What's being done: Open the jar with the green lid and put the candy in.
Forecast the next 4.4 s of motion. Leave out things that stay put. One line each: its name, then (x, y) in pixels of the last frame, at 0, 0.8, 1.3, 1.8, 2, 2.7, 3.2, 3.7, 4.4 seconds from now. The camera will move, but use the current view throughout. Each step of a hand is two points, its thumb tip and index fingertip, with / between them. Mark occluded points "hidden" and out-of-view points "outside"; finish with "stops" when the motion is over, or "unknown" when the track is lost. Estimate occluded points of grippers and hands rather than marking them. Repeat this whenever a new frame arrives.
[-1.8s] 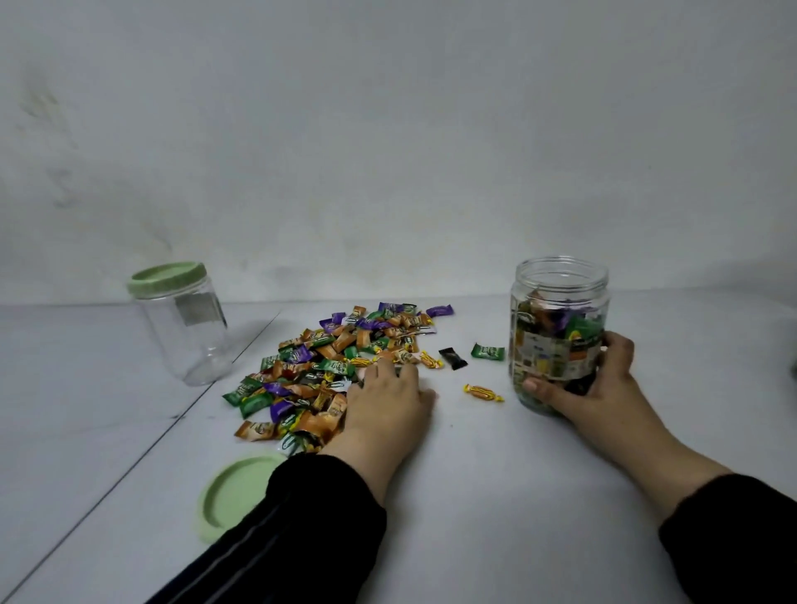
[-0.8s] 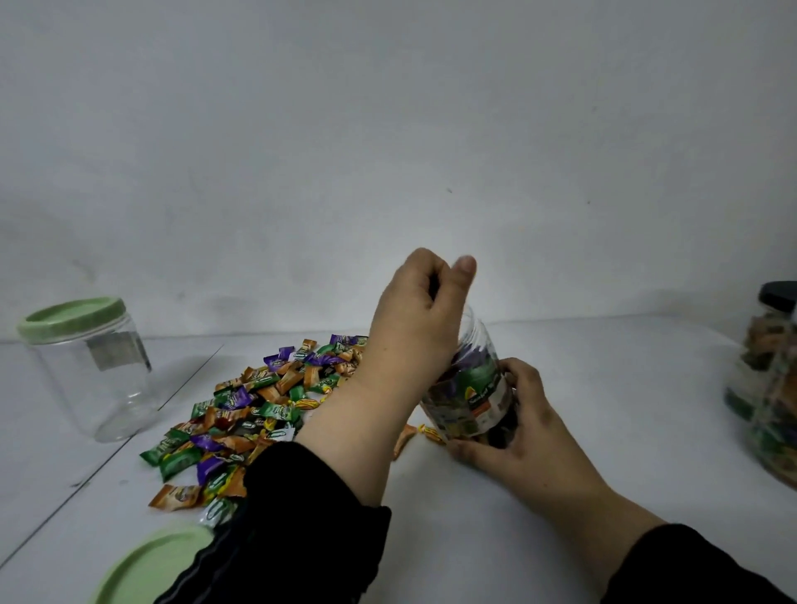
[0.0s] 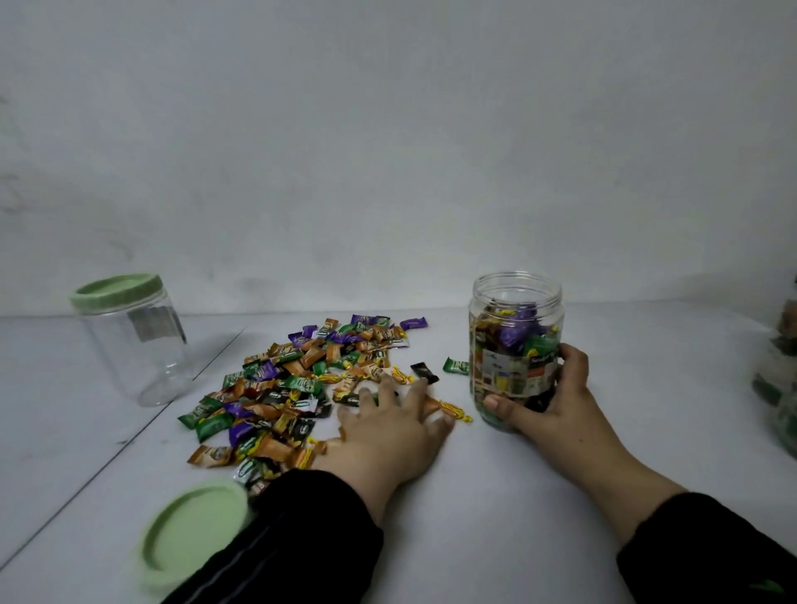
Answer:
clear plastic jar: (514, 351) (497, 356) (486, 369) (499, 353) (523, 347) (521, 346) (471, 369) (485, 368) (483, 364)
handful of wrapped candies: (405, 403) (382, 248) (454, 282) (504, 307) (526, 298) (524, 300) hidden hidden hidden
handful of wrapped candies: hidden hidden hidden hidden (458, 379) (416, 344) (472, 259) (476, 280) (480, 305)
left hand: (448, 411)/(426, 383) (409, 212)/(410, 250) (513, 261)/(504, 283) (430, 370)/(439, 351) (476, 392)/(463, 352) (429, 331)/(415, 352) (498, 242)/(471, 270) (506, 276)/(498, 316) (385, 432)/(364, 404)
right hand: (488, 403)/(538, 347) (471, 409)/(518, 347) (462, 415)/(503, 346) (480, 408)/(520, 346) (497, 395)/(545, 339) (494, 396)/(544, 340) (454, 422)/(487, 346) (468, 419)/(498, 356) (463, 422)/(502, 356)

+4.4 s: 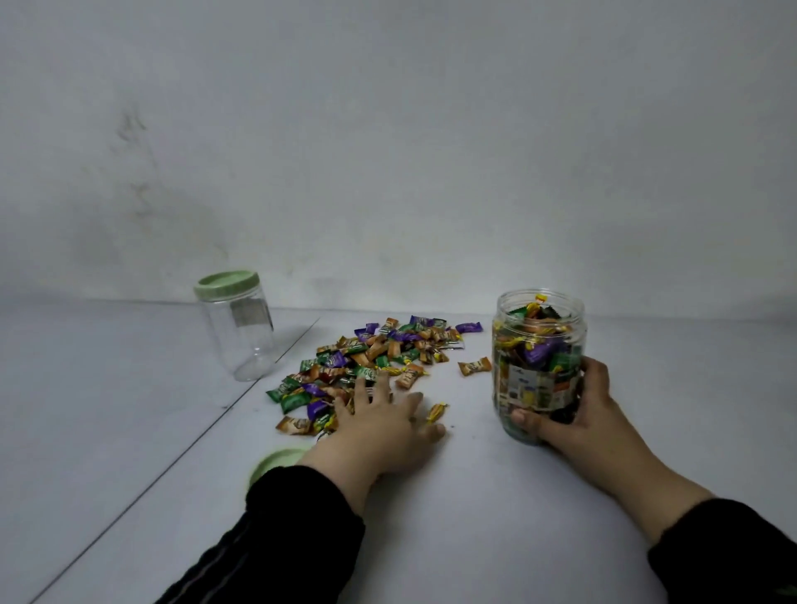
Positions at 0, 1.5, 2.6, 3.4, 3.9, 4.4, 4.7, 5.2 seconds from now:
clear plastic jar: (538, 366) (500, 392) (501, 393) (498, 391) (506, 392) (538, 402) (795, 533) outside
left hand: (442, 420)/(422, 395) (506, 240)/(539, 295) (417, 421)/(419, 398) (396, 277)/(412, 310) (471, 257)/(502, 281) (476, 326)/(494, 309) (606, 459)/(625, 453) outside
right hand: (516, 417)/(557, 360) (473, 451)/(524, 379) (471, 452)/(533, 374) (462, 446)/(521, 371) (467, 450)/(522, 373) (506, 469)/(568, 386) outside outside

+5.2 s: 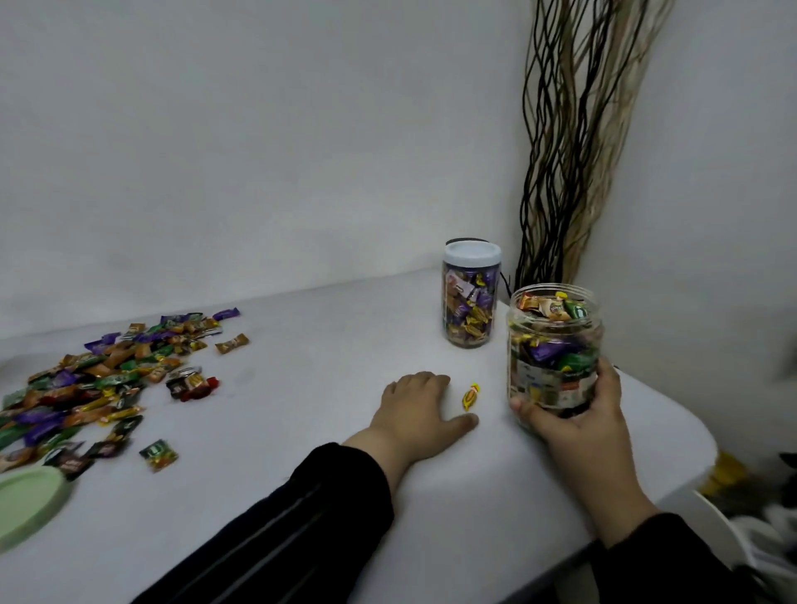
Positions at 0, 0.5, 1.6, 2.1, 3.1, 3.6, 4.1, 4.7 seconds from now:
clear plastic jar: (554, 357) (542, 356) (278, 414) (229, 410) (223, 371) (186, 366) (147, 380) (151, 340)
green jar lid: (21, 506) (21, 506) (21, 506) (33, 488) (204, 322) (160, 341) (138, 309) hidden
yellow wrapped candy: (470, 397) (468, 310) hidden hidden hidden hidden hidden hidden
left hand: (474, 413)/(447, 376) (465, 319)/(461, 324) (250, 453)/(264, 435) (94, 491)/outside (238, 330)/(229, 280) (191, 301)/(190, 334) (177, 314)/(199, 307) (154, 276)/(187, 293)
right hand: (514, 401)/(574, 348) (500, 405)/(562, 350) (282, 463)/(335, 378) (239, 444)/(302, 371) (242, 433)/(292, 343) (256, 409)/(263, 328) (224, 383)/(235, 366) (218, 392)/(265, 319)

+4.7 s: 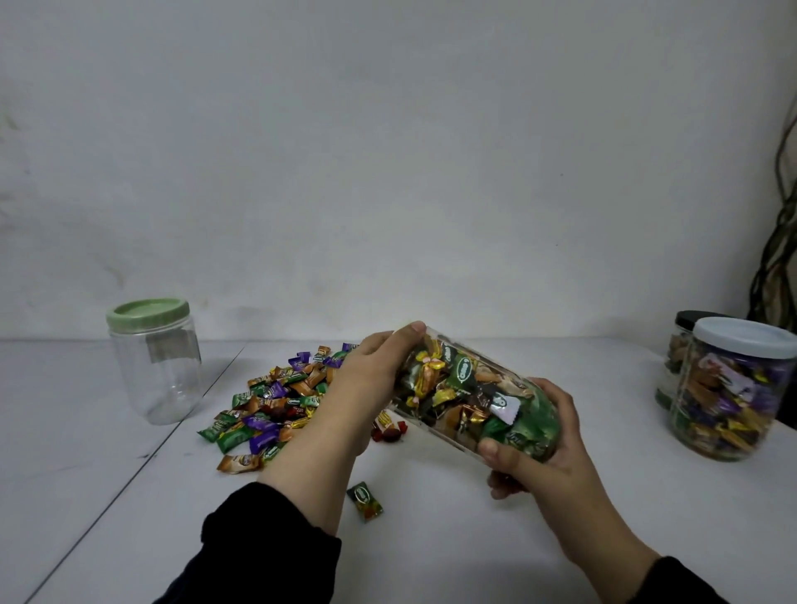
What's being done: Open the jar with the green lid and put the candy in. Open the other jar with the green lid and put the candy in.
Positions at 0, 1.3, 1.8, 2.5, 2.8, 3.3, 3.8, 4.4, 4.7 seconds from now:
clear plastic jar: (473, 401) (485, 441) (529, 444) (609, 375) (610, 365) (612, 345) (595, 357) stops
green jar lid: hidden (427, 358) (518, 374) (616, 325) (618, 323) (618, 306) (599, 312) stops
left hand: (427, 319)/(424, 336) (453, 347)/(451, 341) (428, 353)/(439, 347) (458, 471)/(438, 430) (463, 467)/(440, 428) (459, 466)/(440, 425) (383, 425)/(403, 393) (203, 405)/(128, 400) (209, 373)/(119, 371)
right hand: (480, 463)/(515, 381) (500, 420)/(487, 423) (485, 487)/(521, 383) (576, 397)/(650, 370) (566, 400)/(641, 360) (580, 376)/(649, 362) (465, 452)/(475, 432) (355, 486)/(375, 442) (348, 480)/(373, 437)

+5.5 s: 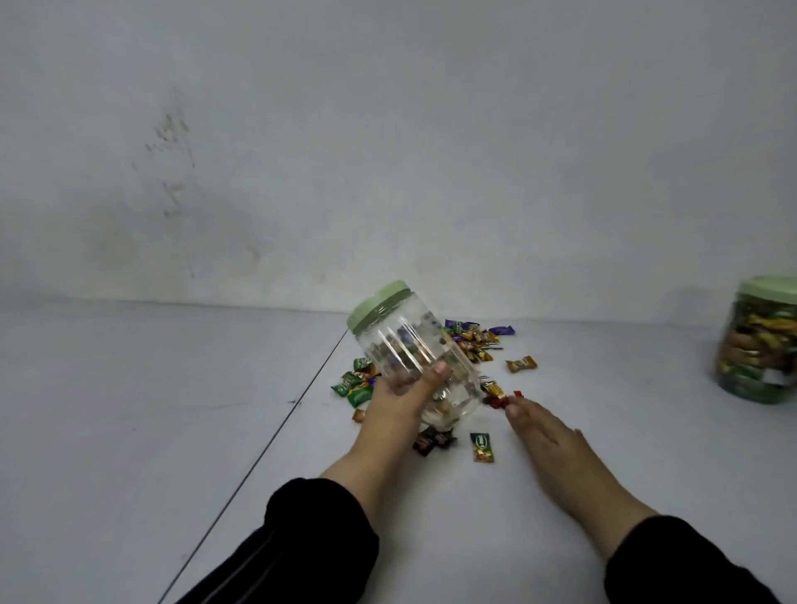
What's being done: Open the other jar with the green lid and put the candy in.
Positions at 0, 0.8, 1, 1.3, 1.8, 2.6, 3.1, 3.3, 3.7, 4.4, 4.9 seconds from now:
clear plastic jar: (417, 357) (485, 403) (498, 411) (518, 411) (501, 407) (490, 406) (496, 397) (494, 405) (492, 401) (526, 375) (542, 387)
green jar lid: (377, 304) (418, 355) (416, 377) (445, 391) (428, 382) (407, 366) (401, 360) (413, 364) (408, 360) (328, 398) (302, 424)
left hand: (452, 368)/(425, 374) (423, 355)/(399, 311) (452, 377)/(433, 322) (466, 391)/(460, 333) (435, 352)/(448, 347) (417, 351)/(430, 335) (408, 346)/(423, 330) (420, 354)/(433, 333) (414, 350)/(428, 332) (351, 399)/(317, 388) (441, 399)/(428, 371)
right hand: (515, 401)/(506, 388) (529, 454)/(509, 378) (552, 401)/(514, 377) (559, 363)/(507, 402) (550, 366)/(529, 376) (550, 375)/(510, 367) (563, 414)/(516, 361) (554, 354)/(497, 405) (547, 356)/(502, 399) (569, 391)/(566, 356) (582, 386)/(576, 374)

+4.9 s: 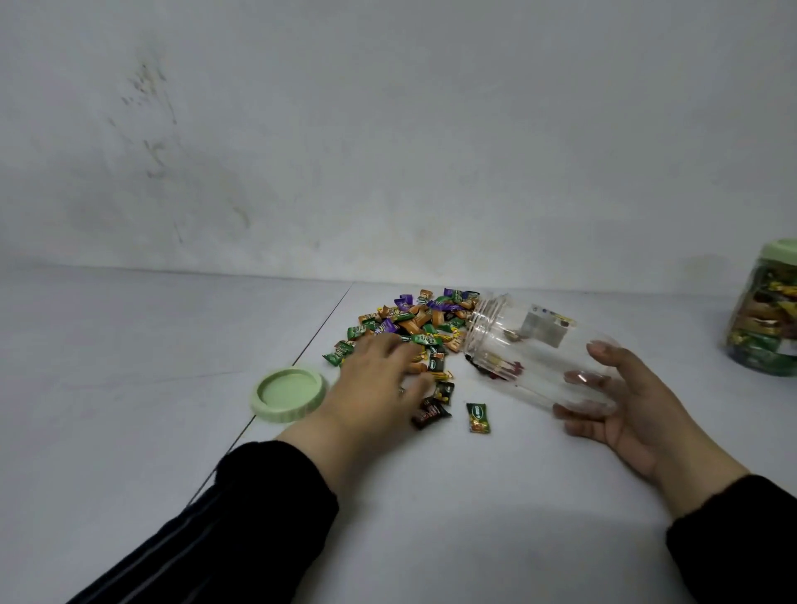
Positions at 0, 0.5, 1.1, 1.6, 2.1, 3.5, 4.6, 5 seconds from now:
clear plastic jar: (542, 356) (547, 354) (516, 373) (543, 356) (536, 359) (535, 358) (521, 362) (547, 349)
handful of wrapped candies: (431, 408) (427, 379) (423, 341) (570, 388) (571, 393) (564, 393) (555, 395) (580, 390)
left hand: (434, 368)/(422, 339) (481, 391)/(462, 382) (415, 312)/(433, 313) (444, 354)/(431, 341) (440, 369)/(424, 363) (437, 375)/(424, 361) (442, 316)/(471, 332) (432, 340)/(409, 324)
right hand: (585, 354)/(578, 343) (593, 355)/(577, 344) (569, 371)/(543, 350) (589, 365)/(566, 351) (585, 354)/(567, 350) (581, 354)/(564, 350) (568, 357)/(546, 352) (594, 345)/(577, 346)

